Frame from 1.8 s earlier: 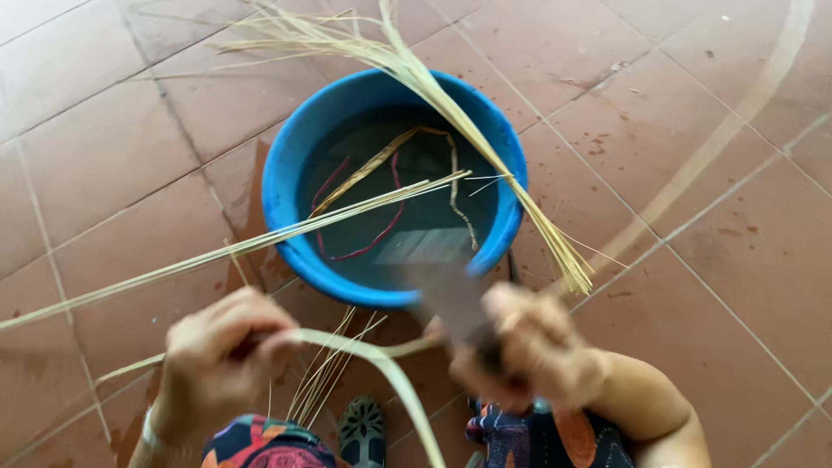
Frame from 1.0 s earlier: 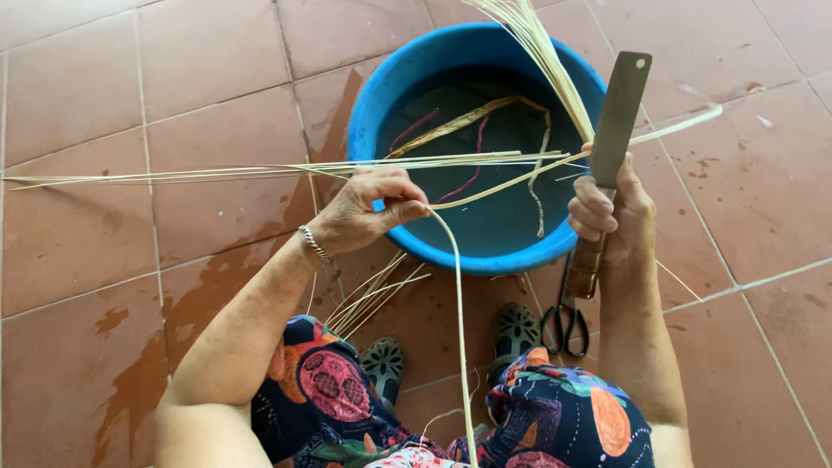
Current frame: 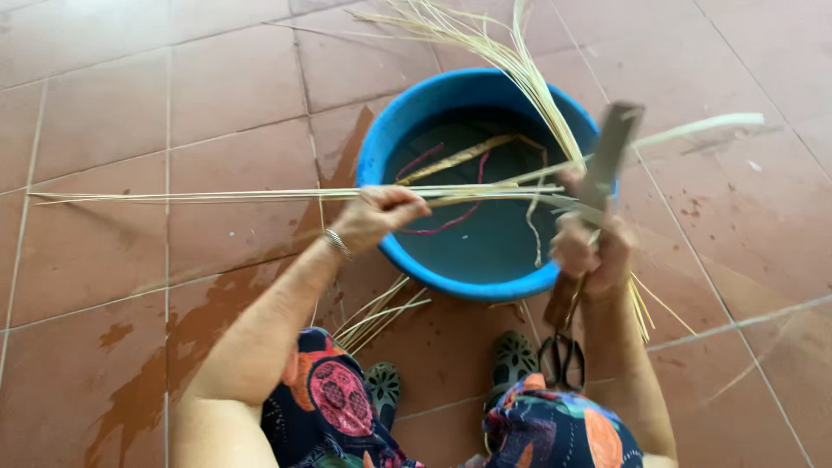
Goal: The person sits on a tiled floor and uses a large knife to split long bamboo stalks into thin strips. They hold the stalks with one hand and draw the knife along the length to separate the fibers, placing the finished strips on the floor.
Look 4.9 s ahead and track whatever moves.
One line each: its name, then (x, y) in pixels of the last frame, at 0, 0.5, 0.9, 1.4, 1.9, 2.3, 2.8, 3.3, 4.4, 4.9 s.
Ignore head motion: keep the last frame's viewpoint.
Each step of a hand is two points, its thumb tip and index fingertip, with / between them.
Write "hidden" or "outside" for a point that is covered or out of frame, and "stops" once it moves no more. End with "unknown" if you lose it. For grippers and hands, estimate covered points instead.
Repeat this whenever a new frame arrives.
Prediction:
large knife with wooden handle: (591, 214) (491, 257) (521, 249) (516, 248) (479, 270) (482, 252) (511, 236) (477, 266) (485, 255) (515, 243)
long split bamboo strip: (481, 195) (472, 237) (467, 231) (470, 233) (513, 217) (496, 209) (443, 235) (468, 233) (496, 231) (535, 230)
left hand: (419, 212)/(423, 215) (472, 239)/(456, 249) (458, 235)/(451, 238) (452, 238)/(443, 240) (508, 229)/(506, 218) (495, 208)/(488, 216) (423, 187)/(427, 202) (470, 187)/(477, 199) (480, 212)/(475, 169) (454, 243)/(452, 244)
right hand: (617, 202)/(568, 178) (512, 241)/(467, 236) (543, 231)/(488, 225) (539, 230)/(481, 229) (478, 237)/(470, 265) (490, 229)/(472, 239) (522, 214)/(489, 214) (475, 237)/(456, 243) (494, 229)/(472, 241) (541, 230)/(480, 229)

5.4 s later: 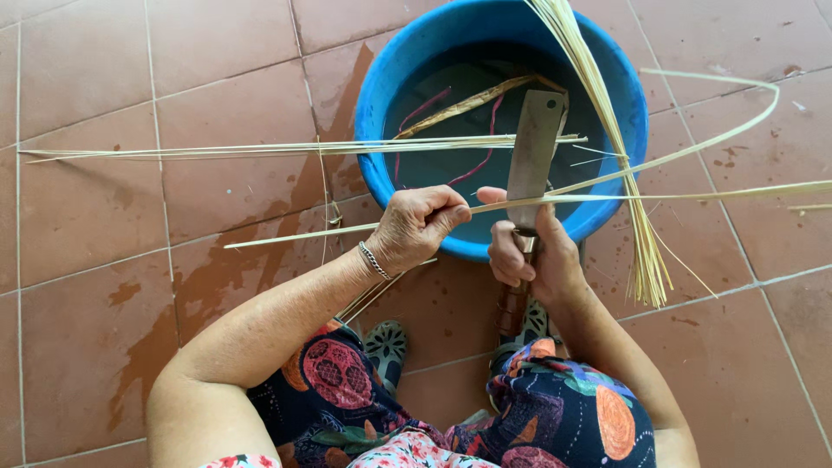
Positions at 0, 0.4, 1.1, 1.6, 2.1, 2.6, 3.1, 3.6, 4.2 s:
large knife with wooden handle: (524, 212) (532, 209) (533, 217) (530, 230) (533, 222) (567, 217) (520, 222) (513, 227) (512, 232)
long split bamboo strip: (553, 196) (548, 201) (541, 214) (538, 214) (534, 208) (534, 172) (552, 165) (546, 179) (551, 187)
left hand: (466, 213)/(464, 212) (475, 214)/(475, 213) (490, 221)/(484, 217) (490, 225)/(486, 225) (492, 222)/(486, 215) (459, 191)/(463, 195) (459, 205)/(456, 207) (465, 212)/(464, 212) (465, 212)/(465, 211)
right hand: (556, 200)/(484, 197) (561, 203)/(489, 206) (560, 207)/(498, 214) (556, 222)/(496, 218) (568, 207)/(518, 230) (598, 201)/(537, 175) (549, 202)/(495, 188) (543, 208)/(483, 193) (537, 209)/(483, 198)

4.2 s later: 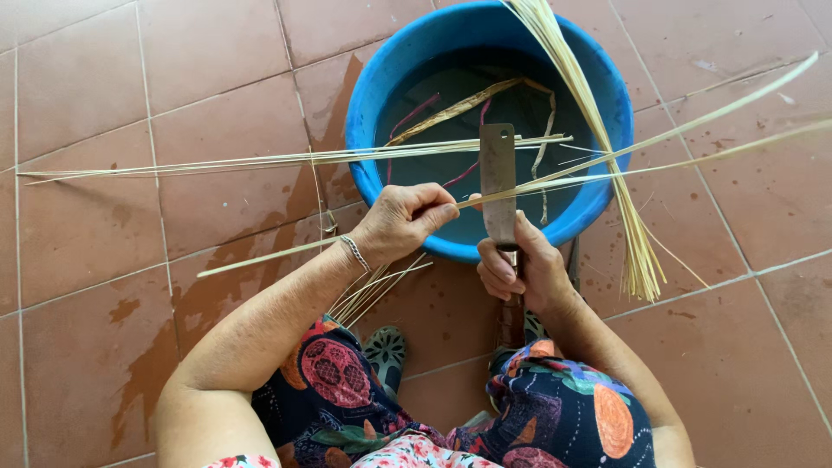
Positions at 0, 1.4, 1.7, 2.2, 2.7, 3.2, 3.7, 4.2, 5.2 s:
large knife with wooden handle: (502, 231) hidden (513, 323) (585, 196) (592, 171) (601, 161) (505, 195) (491, 220) (438, 283)
long split bamboo strip: (539, 185) (592, 416) (499, 319) (458, 254) (451, 205) (474, 168) (536, 165) (551, 154) (506, 141)
left hand: (454, 213)/(455, 212) (367, 306)/(366, 295) (397, 242)/(389, 231) (439, 233)/(432, 223) (406, 195)/(403, 193) (413, 185)/(416, 183) (439, 187)/(442, 196) (473, 190)/(465, 149) (495, 154)/(500, 158)
right hand: (525, 207)/(472, 198) (484, 374)/(434, 361) (567, 328)/(495, 324) (616, 205)/(547, 185) (623, 149)/(576, 134) (626, 137)/(592, 126) (525, 171)/(479, 167) (493, 187)/(473, 211) (418, 255)/(424, 278)

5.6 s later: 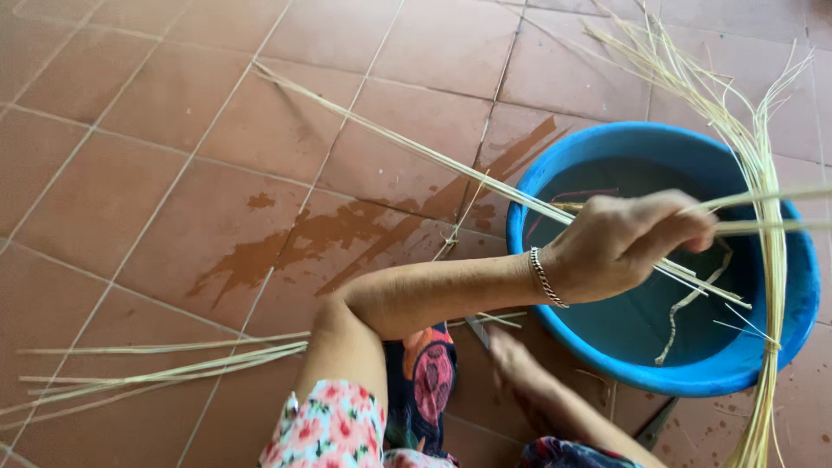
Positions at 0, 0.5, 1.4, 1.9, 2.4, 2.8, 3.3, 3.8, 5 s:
large knife with wooden handle: (501, 360) (543, 354) (638, 302) (537, 246) (406, 268) (452, 272) (596, 268) (623, 290) (754, 252)
long split bamboo strip: (689, 218) (583, 200) (436, 265) (316, 256) (402, 273) (387, 278) (396, 278) (363, 307) hidden
left hand: (680, 237)/(683, 240) (551, 195)/(556, 194) (250, 253)/(259, 253) (119, 264)/(133, 260) (313, 297)/(314, 277) (391, 276)/(393, 274) (426, 262)/(429, 256) (393, 315)/(396, 299) (497, 228)/(501, 216)
right hand: (499, 314)/(487, 324) (542, 336)/(521, 319) (665, 286)/(627, 272) (542, 216)/(508, 225) (407, 253)/(392, 272) (451, 256)/(444, 267) (617, 255)/(581, 246) (655, 274)/(619, 263) (767, 208)/(732, 248)

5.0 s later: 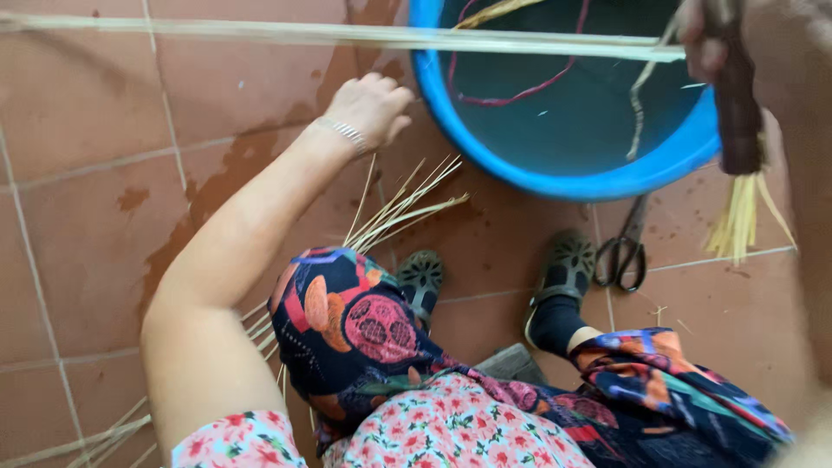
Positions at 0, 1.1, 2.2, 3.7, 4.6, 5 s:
large knife with wooden handle: (725, 39) (674, 183) (623, 242) (613, 251) (649, 235) (671, 234)
long thin bamboo strip: hidden (318, 113) (279, 239) (280, 245) (293, 237) (324, 229)
left hand: (403, 125)/(401, 107) (450, 116)/(450, 113) (545, 198)/(545, 193) (557, 205)/(544, 204) (556, 214)/(557, 200) (531, 209)/(523, 206)
right hand: outside/(693, 42) (735, 153)/(688, 110) (668, 218)/(583, 182) (660, 237)/(579, 197) (712, 225)/(619, 191) (714, 229)/(600, 200)

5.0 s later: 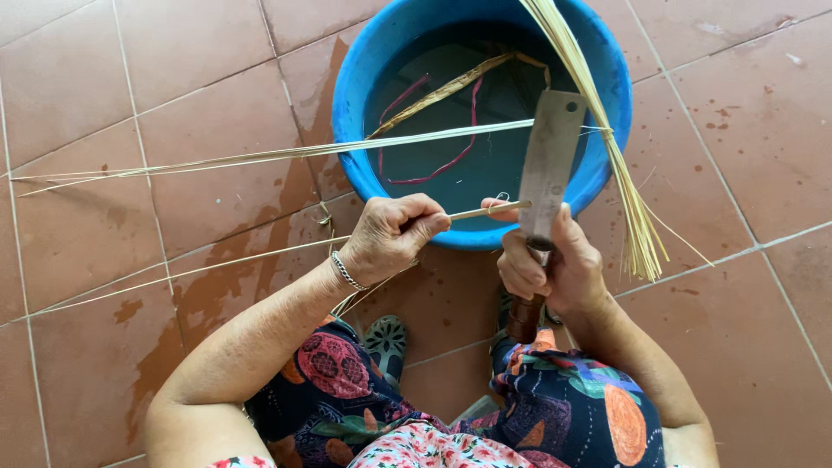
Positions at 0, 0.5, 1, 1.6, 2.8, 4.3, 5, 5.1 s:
large knife with wooden handle: (541, 218) (499, 236) (561, 215) (515, 232) (582, 205) (514, 229) (504, 223) (506, 216)
long thin bamboo strip: (286, 250) (290, 252) (334, 230) (374, 235) (310, 233) (355, 246) (340, 263) (347, 258)
left hand: (449, 223)/(446, 224) (465, 227)/(461, 226) (433, 212)/(432, 214) (453, 225)/(447, 224) (425, 190)/(429, 189) (460, 213)/(459, 212) (524, 175)/(515, 169) (512, 171)/(503, 166)
right hand: (564, 207)/(489, 204) (526, 225)/(459, 216) (596, 197)/(525, 178) (541, 211)/(475, 208) (618, 185)/(557, 157) (548, 191)/(493, 188) (512, 193)/(498, 213) (516, 186)/(501, 206)

